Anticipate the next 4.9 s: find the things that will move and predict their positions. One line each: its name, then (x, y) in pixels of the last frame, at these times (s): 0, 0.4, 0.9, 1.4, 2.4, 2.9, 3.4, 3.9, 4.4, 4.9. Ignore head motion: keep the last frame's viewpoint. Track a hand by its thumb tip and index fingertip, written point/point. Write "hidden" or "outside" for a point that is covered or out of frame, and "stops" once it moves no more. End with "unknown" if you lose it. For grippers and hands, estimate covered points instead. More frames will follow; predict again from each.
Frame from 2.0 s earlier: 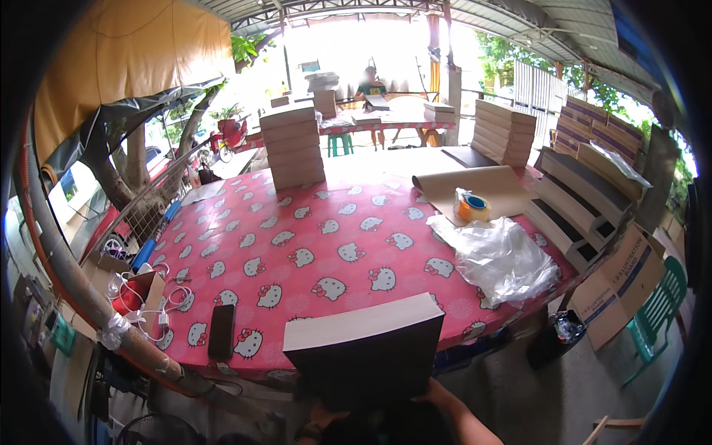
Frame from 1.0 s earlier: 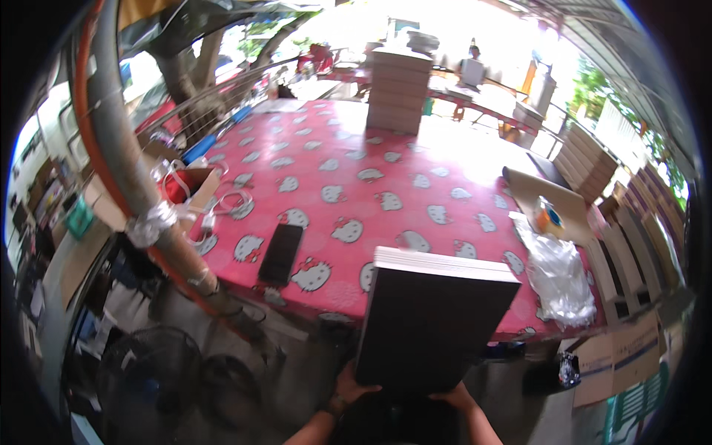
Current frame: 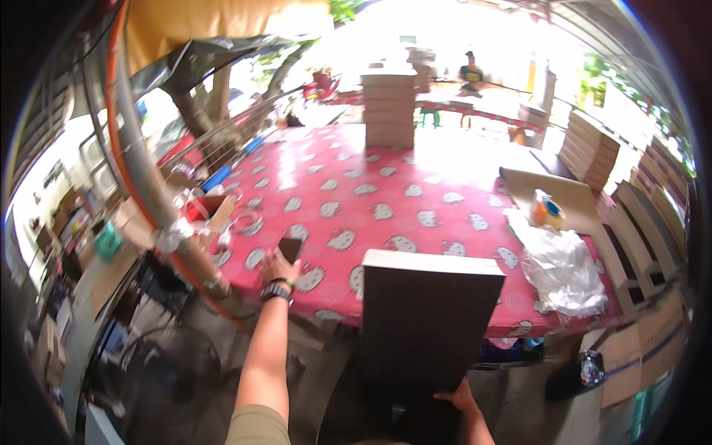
stack of black boards with white edges: (425, 325) (422, 323) (424, 322) (416, 319) (437, 297) stops
black smartphone: (287, 253) (262, 247) (235, 242) (234, 250) stops
clear plastic bag: (562, 267) (562, 267) (562, 267) (562, 267) (537, 321) (523, 340) (489, 340) (490, 339) (489, 340) (481, 343)
left hand: (294, 260)/(275, 248) (267, 260)/(257, 250) (234, 257)/(229, 247) (263, 274)/(253, 264) (411, 392)/(413, 368) (442, 365)/(445, 354) (407, 351)/(411, 347) (401, 346)/(405, 350) (395, 342)/(397, 342) (395, 347)/(395, 352)
right hand: (434, 398)/(444, 371) (434, 398)/(448, 371) (433, 400)/(448, 373) (441, 396)/(449, 374) (481, 362)/(482, 358) (451, 377)/(455, 367) (489, 369)/(492, 362) (500, 368)/(503, 368) (504, 368)/(505, 371) (497, 372)/(500, 376)

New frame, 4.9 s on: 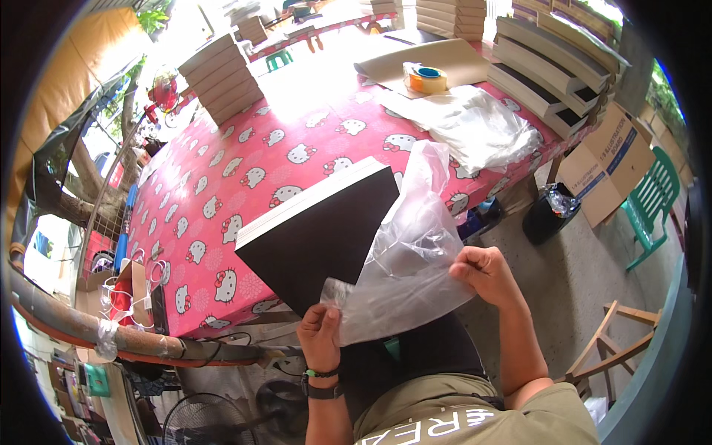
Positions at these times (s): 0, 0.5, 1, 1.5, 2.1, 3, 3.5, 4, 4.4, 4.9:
clear plastic bag: (406, 256) (404, 270) (403, 265) (396, 260) (415, 278) (374, 328) (427, 318) (415, 349) (442, 310) (408, 321)
left hand: (328, 307)/(332, 310) (323, 315)/(327, 316) (347, 325)/(346, 318) (346, 323)/(348, 318) (353, 324)/(352, 317) (318, 357)/(320, 356) (371, 326)/(362, 311) (368, 355)/(364, 339) (381, 333)/(378, 322) (345, 321)/(348, 317)
right hand: (449, 272)/(456, 274) (451, 268)/(456, 270) (381, 322)/(373, 289) (386, 287)/(381, 277) (382, 383)/(364, 375) (401, 326)/(401, 311) (377, 339)/(370, 327) (410, 322)/(397, 317) (382, 331)/(365, 321) (381, 313)/(378, 301)

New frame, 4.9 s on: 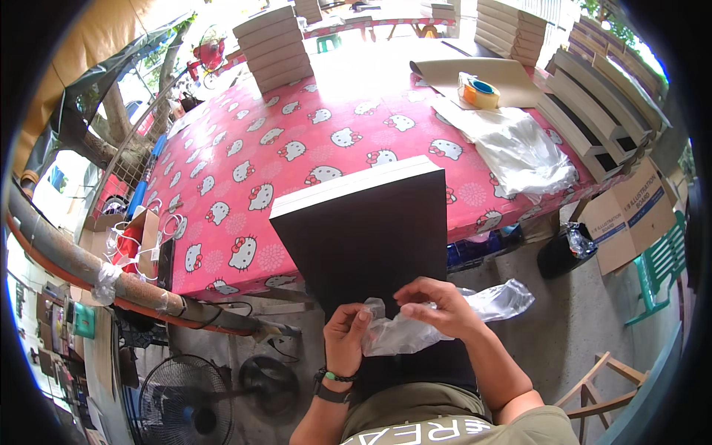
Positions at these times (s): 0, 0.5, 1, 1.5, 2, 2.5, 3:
clear plastic bag: (428, 323) (462, 291) (452, 293) (449, 289) (443, 292) (469, 294) (432, 272)
left hand: (364, 311)/(366, 309) (381, 319)/(383, 312) (372, 311)/(375, 306) (365, 320)/(365, 324) (311, 304)/(322, 301) (351, 303)/(356, 295) (354, 334)/(353, 328)
right hand: (403, 310)/(401, 298) (387, 318)/(383, 312) (389, 318)/(390, 311) (382, 331)/(382, 321) (344, 326)/(348, 310) (385, 304)/(388, 298) (416, 302)/(404, 313)

